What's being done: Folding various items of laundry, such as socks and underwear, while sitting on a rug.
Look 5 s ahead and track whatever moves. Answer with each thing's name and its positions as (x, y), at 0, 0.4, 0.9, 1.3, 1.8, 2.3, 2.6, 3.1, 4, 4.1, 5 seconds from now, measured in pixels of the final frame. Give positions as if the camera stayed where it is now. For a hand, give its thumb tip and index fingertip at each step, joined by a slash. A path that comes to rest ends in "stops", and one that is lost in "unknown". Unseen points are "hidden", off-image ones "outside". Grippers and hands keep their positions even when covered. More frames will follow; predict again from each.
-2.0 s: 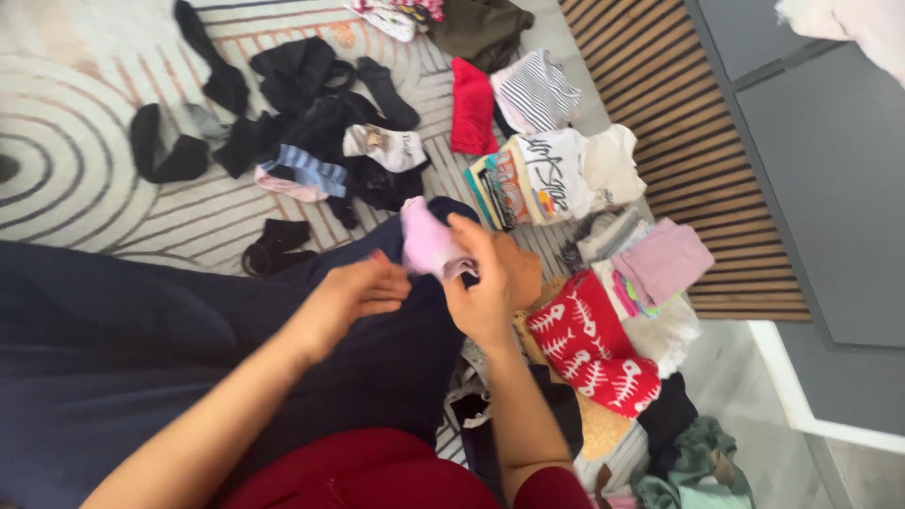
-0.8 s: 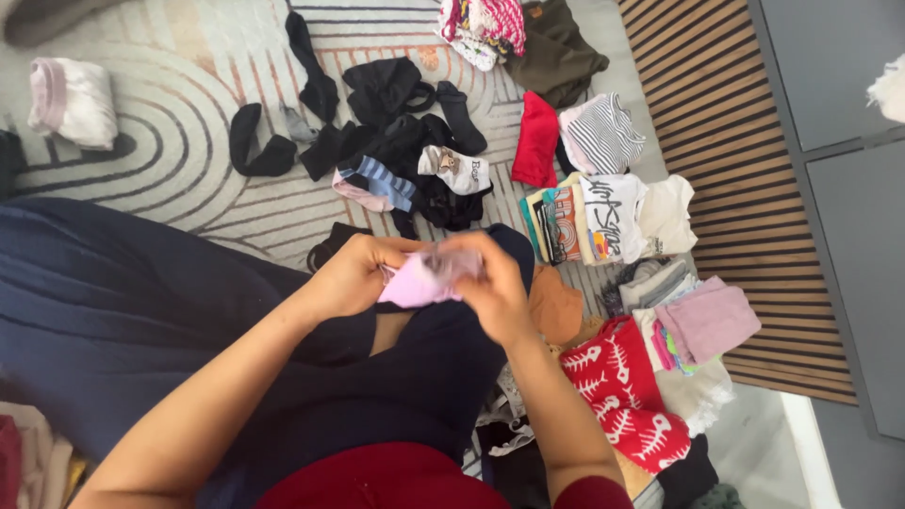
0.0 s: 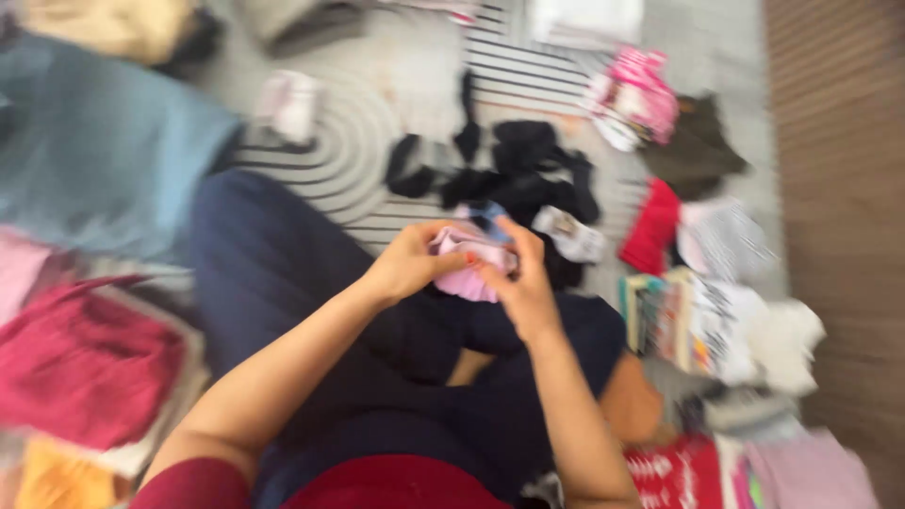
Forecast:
pink underwear: (471, 263) (330, 111) (270, 95) (244, 115) (236, 121) (249, 122) stops
black underwear: (526, 147) (526, 147) (526, 147) (526, 147) (484, 146) (562, 194) (557, 243) (552, 324) (509, 307) (514, 308) (472, 427)
left hand: (471, 262)/(477, 243) (301, 108)/(290, 103) (249, 116)/(231, 95) (241, 113)/(241, 114) (229, 120)/(223, 120) (320, 163)/(294, 127) (516, 260)/(502, 204) (491, 282)/(495, 285) (445, 341)/(479, 230) (448, 363)/(483, 232) (380, 408)/(399, 393)
right hand: (483, 270)/(493, 227) (404, 186)/(407, 163) (418, 234)/(416, 224) (444, 190)/(442, 180) (513, 139)/(513, 144) (640, 170)/(629, 137) (581, 282)/(597, 203) (601, 372)/(610, 291) (566, 354)/(612, 326) (588, 363)/(631, 335) (595, 364)/(589, 364)

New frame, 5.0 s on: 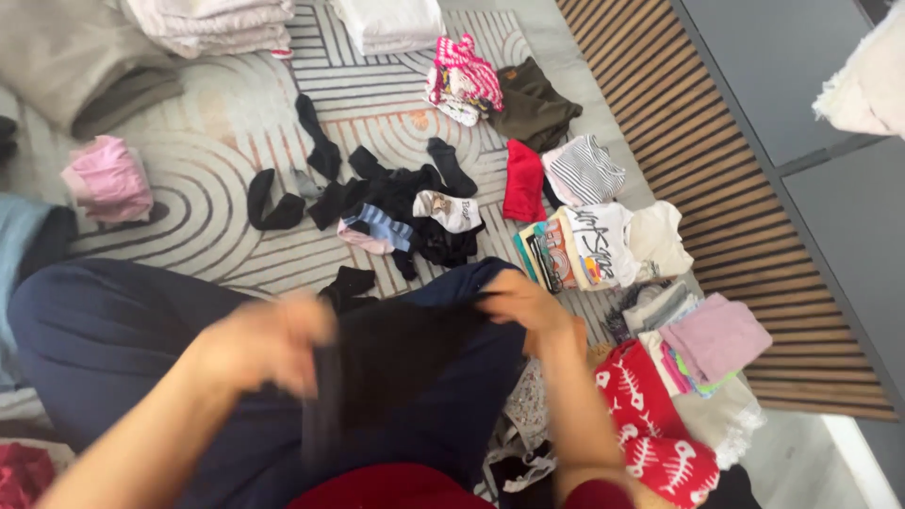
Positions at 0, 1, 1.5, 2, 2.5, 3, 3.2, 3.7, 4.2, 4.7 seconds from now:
black underwear: (396, 353) (410, 323) (371, 327) (365, 289) (396, 337) (377, 409) (390, 383) (481, 246) (463, 299) (423, 311)
left hand: (306, 369)/(322, 351) (286, 289)/(286, 278) (246, 362)/(245, 361) (217, 351)/(221, 330) (250, 332)/(292, 299) (184, 455)/(161, 452) outside/(202, 508) (344, 282)/(322, 272) (371, 318)/(368, 300) (363, 317)/(362, 261)
right hand: (494, 273)/(488, 275) (593, 266)/(606, 253) (488, 380)/(476, 370) (527, 315)/(526, 297) (551, 333)/(541, 322) (549, 326)/(546, 318) (560, 358)/(565, 353) (612, 270)/(634, 240) (529, 352)/(533, 332) (531, 317)/(533, 308)

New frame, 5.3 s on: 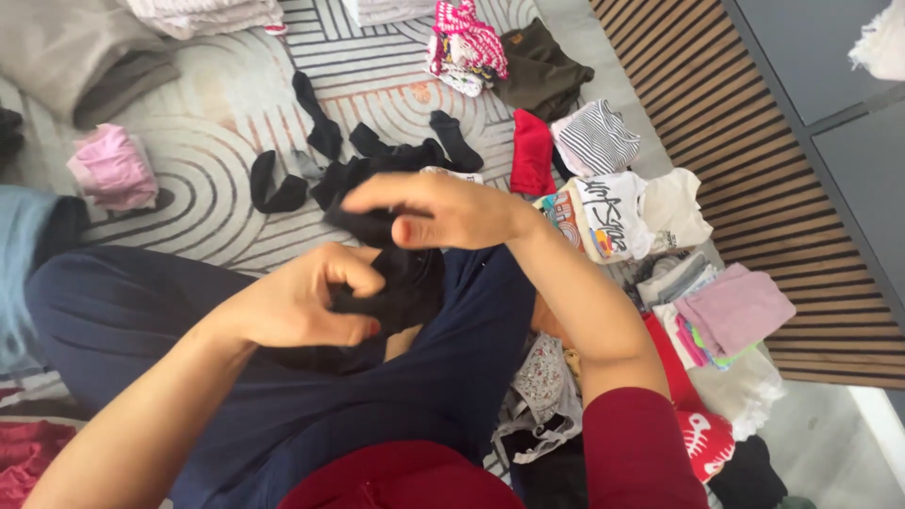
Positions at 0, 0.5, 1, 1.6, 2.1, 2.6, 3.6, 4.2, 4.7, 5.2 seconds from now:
black underwear: (389, 262) (427, 219) (497, 271) (474, 317) (482, 303) (481, 301) (360, 269) (130, 209) (127, 228) (132, 200)
left hand: (372, 338)/(334, 313) (424, 240)/(425, 141) (484, 310)/(509, 286) (462, 306)/(462, 289) (484, 283)/(470, 261) (475, 267)/(463, 274) (347, 255)/(348, 246) (53, 229)/outside (36, 231)/outside (39, 180)/(39, 157)
right hand: (393, 234)/(359, 198) (442, 241)/(408, 191) (527, 320)/(523, 295) (496, 325)/(504, 311) (497, 329)/(499, 304) (501, 285)/(503, 293) (394, 268)/(398, 249) (109, 208)/(109, 192) (113, 225)/(127, 200) (135, 219)/(151, 204)

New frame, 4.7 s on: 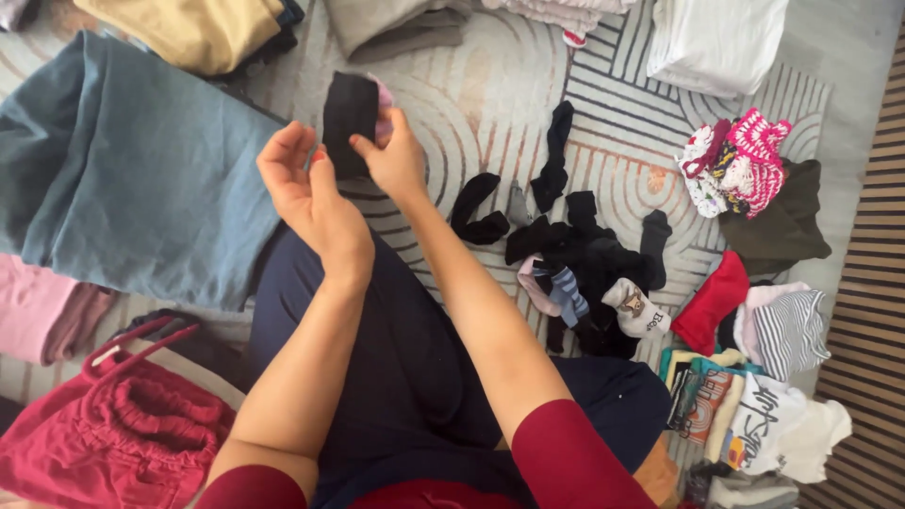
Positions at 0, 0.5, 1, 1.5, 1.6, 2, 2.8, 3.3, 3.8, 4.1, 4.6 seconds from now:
black underwear: (349, 124) (374, 107) (346, 115) stops
white sock with bear print: (636, 308) (636, 308) (636, 308) (636, 308) (636, 308) (636, 308) (493, 309) (495, 278) (480, 284) (464, 235) (494, 296)
blue striped sock: (567, 294) (567, 294) (567, 294) (567, 294) (567, 294) (567, 294) (562, 287) (536, 301) (536, 301) hidden hidden
pale pink sock: (536, 288) (536, 288) (536, 288) (536, 288) (536, 288) (536, 288) (539, 289) hidden hidden hidden (557, 321)
black strappy undergarment: hidden hidden hidden hidden hidden hidden (639, 328) (639, 328) (591, 284) (593, 321) (582, 350)
bunch of black socks: (573, 252) (573, 252) (573, 252) (573, 252) (573, 252) (573, 252) (573, 252) (573, 252) (526, 245) (537, 267) (537, 267)
left hand: (322, 157)/(297, 129) (341, 92)/(352, 65) (382, 151)/(364, 90) (381, 150)/(363, 86) (378, 146)/(359, 83) unknown
right hand: (354, 137)/(375, 115) (371, 135)/(392, 127) (508, 311)/(465, 289) (515, 364)/(496, 358) (511, 365)/(494, 360) (505, 396)/(494, 399) (559, 314)/(589, 291) (500, 322)/(496, 316) (586, 297)/(609, 282) (514, 318)/(534, 294) (641, 341)/(678, 326)

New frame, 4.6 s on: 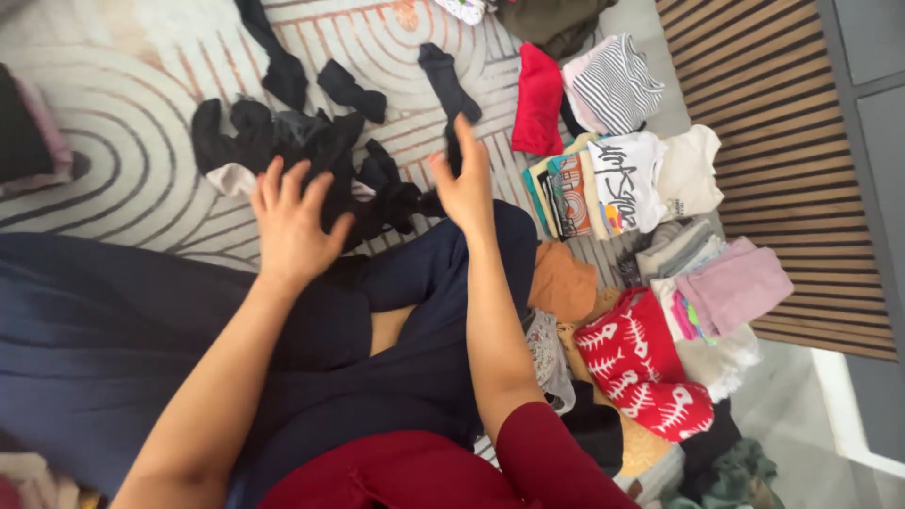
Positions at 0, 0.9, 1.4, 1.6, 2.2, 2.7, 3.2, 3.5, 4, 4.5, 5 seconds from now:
black strappy undergarment: (403, 202) (377, 289) (387, 275) (405, 286) (644, 322) (561, 387) stops
black ankle sock: hidden (467, 183) (467, 183) (467, 183) (467, 183) (467, 183) (448, 167) (398, 216) (404, 248) (425, 253) (379, 262)
left hand: (339, 215)/(319, 168) (359, 250)/(368, 253) (392, 300)/(402, 254) (424, 319)/(426, 271) (440, 315)/(432, 293) (372, 305)/(362, 278) (345, 278)/(330, 263) (348, 254)/(347, 241) (398, 257)/(391, 248) (409, 277)/(402, 274) (364, 220)/(311, 195)
right hand: (439, 158)/(461, 123) (477, 235)/(473, 230) (451, 266)/(453, 223) (422, 352)/(495, 258) (638, 369)/(655, 341) (520, 322)/(535, 298) (433, 197)/(431, 190) (452, 199)/(447, 192) (429, 251)/(421, 230) (430, 220)/(460, 189) (397, 313)/(430, 259)

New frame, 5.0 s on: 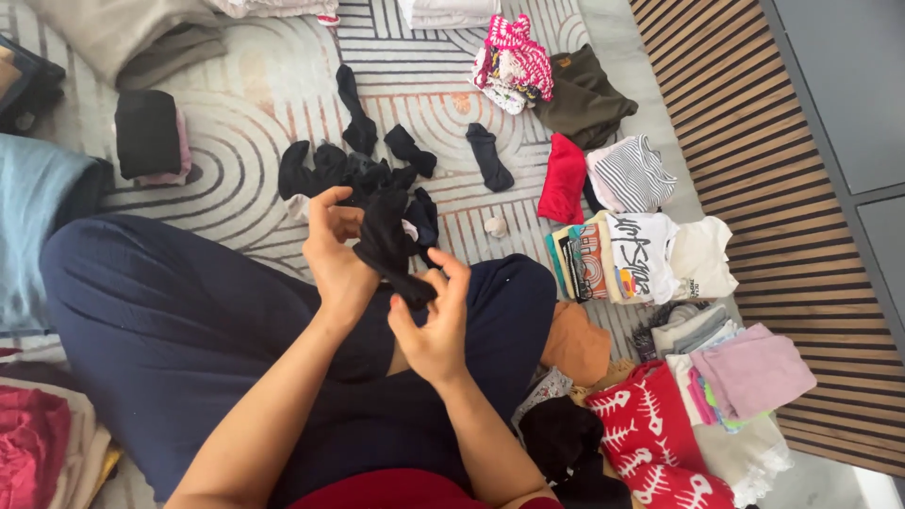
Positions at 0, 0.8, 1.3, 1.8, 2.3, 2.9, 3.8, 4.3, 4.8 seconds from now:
black ankle sock: (390, 246) (426, 273) (436, 284) (380, 264) (372, 285) (429, 266) (495, 309) (508, 311) (508, 311)
black ankle sock: hidden hidden hidden hidden hidden hidden (392, 200) (388, 205) (380, 231)
left hand: (385, 222)/(348, 194) (418, 266)/(397, 238) (426, 307)/(415, 296) (383, 229)/(365, 219) (417, 273)/(416, 264) (350, 249)/(357, 272) (428, 345)/(447, 318) (412, 297)/(413, 304) (335, 235)/(376, 237)
right hand: (399, 302)/(433, 252) (427, 275)/(479, 271) (453, 267)/(468, 280) (392, 297)/(400, 316) (410, 282)/(433, 249) (519, 253)/(511, 243) (560, 337)/(547, 327) (391, 233)/(401, 212) (436, 234)/(427, 214)

